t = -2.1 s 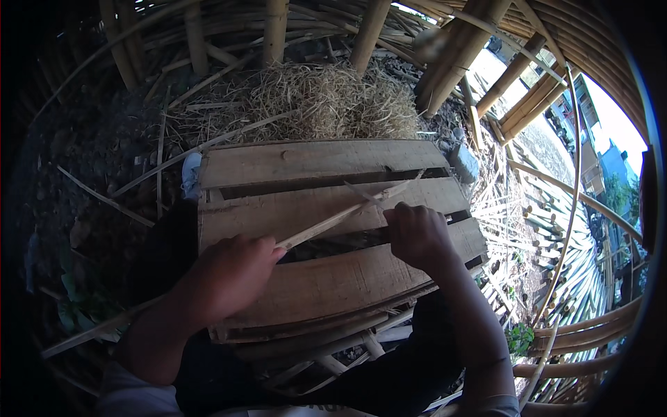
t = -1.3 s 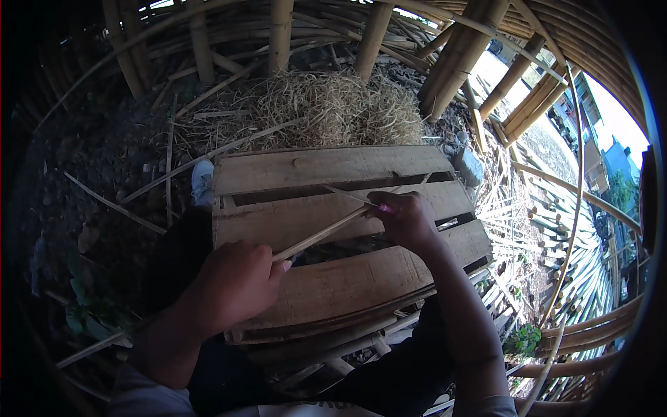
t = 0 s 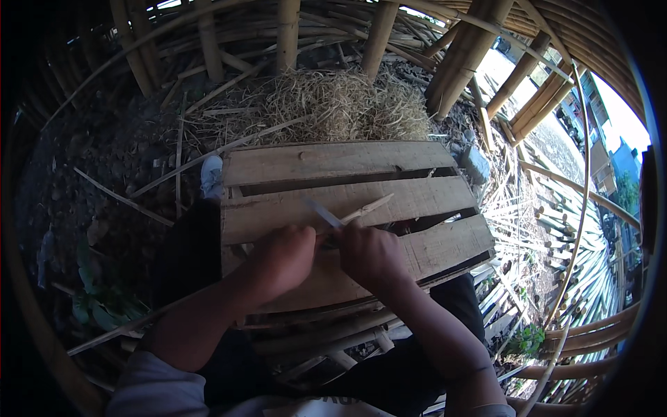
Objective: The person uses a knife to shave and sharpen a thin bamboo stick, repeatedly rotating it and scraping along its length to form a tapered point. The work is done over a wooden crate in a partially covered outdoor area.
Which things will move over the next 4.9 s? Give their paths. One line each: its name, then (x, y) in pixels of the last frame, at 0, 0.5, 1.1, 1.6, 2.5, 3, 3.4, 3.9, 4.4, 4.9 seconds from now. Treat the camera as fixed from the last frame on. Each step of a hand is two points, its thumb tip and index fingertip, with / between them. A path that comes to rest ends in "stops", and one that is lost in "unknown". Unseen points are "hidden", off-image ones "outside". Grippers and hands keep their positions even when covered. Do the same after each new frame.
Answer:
thin bamboo stick: (321, 237) (319, 233) (322, 230) (322, 232) (326, 233) (326, 232) (322, 234) (322, 236) (322, 226) (308, 221)
knife with pink handle: (336, 222) (335, 228) (352, 213) (337, 226) (357, 208) (359, 209) (397, 187) (359, 212) (367, 195) (411, 178)
left hand: (317, 244)/(302, 251) (318, 236)/(302, 248) (319, 238)/(303, 250) (322, 236)/(305, 247) (322, 240)/(304, 253) (325, 240)/(306, 252) (320, 243)/(302, 253) (320, 243)/(301, 255) (321, 235)/(302, 249) (307, 231)/(290, 244)
right hand: (340, 234)/(356, 239) (346, 229)/(363, 234) (350, 231)/(356, 229) (351, 228)/(362, 233) (362, 214)/(375, 242) (366, 216)/(374, 228) (384, 204)/(395, 208) (370, 223)/(373, 214) (371, 209)/(373, 208) (384, 191)/(387, 203)

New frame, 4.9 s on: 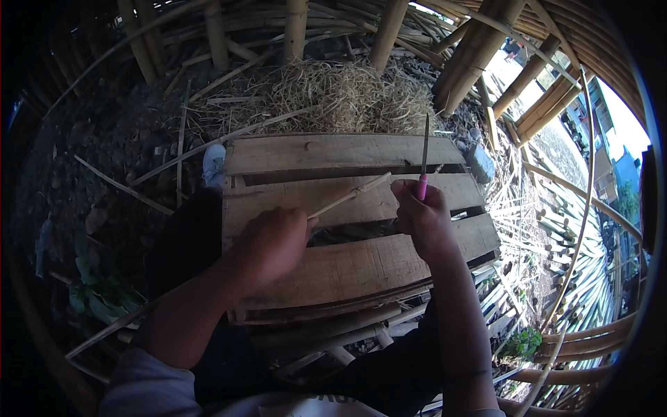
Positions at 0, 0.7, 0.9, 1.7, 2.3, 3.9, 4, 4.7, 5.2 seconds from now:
thin bamboo stick: (316, 214) (306, 204) (299, 197) (308, 212) (321, 234) (334, 241) (334, 240) (349, 231) (331, 234)
knife with pink handle: (423, 173) (425, 183) (407, 214) (430, 169) (336, 227) (341, 235) (345, 230) (339, 236) (369, 212)
left hand: (314, 223)/(296, 237) (302, 211)/(283, 227) (296, 206)/(277, 222) (303, 221)/(284, 234) (301, 254)/(297, 254) (311, 253)/(306, 252) (311, 253)/(306, 252) (319, 250)/(307, 251) (320, 246)/(307, 252)
right hand: (396, 185)/(398, 198) (429, 190)/(434, 191) (422, 213)/(426, 214) (425, 181)/(426, 192) (337, 241)/(348, 245) (346, 245)/(358, 252) (354, 240)/(366, 248) (353, 240)/(365, 246) (366, 231)/(373, 238)

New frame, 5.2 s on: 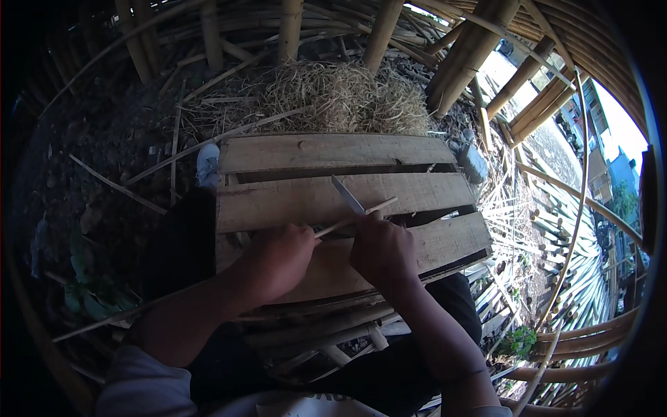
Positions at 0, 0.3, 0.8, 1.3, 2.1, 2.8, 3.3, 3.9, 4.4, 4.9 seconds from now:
knife with pink handle: (360, 211) (354, 212) (363, 210) (361, 211) (361, 211) (363, 211) (382, 199) (358, 211) (387, 198) (366, 221)
right hand: (357, 229)/(364, 237) (353, 230)/(363, 237) (362, 219)/(372, 228) (360, 217)/(365, 231) (362, 220)/(370, 220) (371, 224)/(372, 222) (374, 215)/(389, 217) (366, 221)/(376, 222) (381, 216)/(388, 216) (365, 228)/(365, 248)

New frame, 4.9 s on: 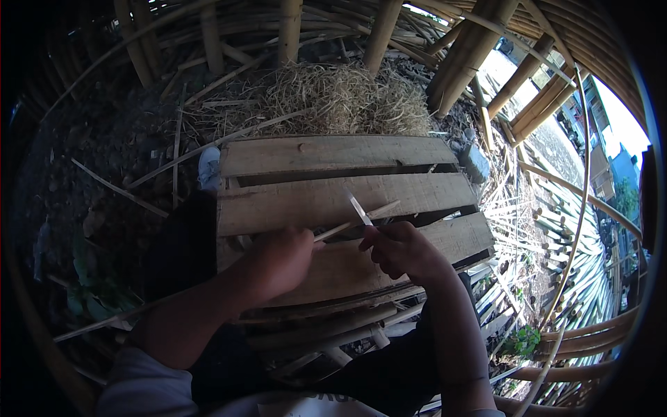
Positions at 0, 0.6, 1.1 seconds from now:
knife with pink handle: (368, 223) (368, 216) (404, 191)
right hand: (367, 229)/(366, 250) (373, 226)/(375, 225) (396, 202)/(404, 210)

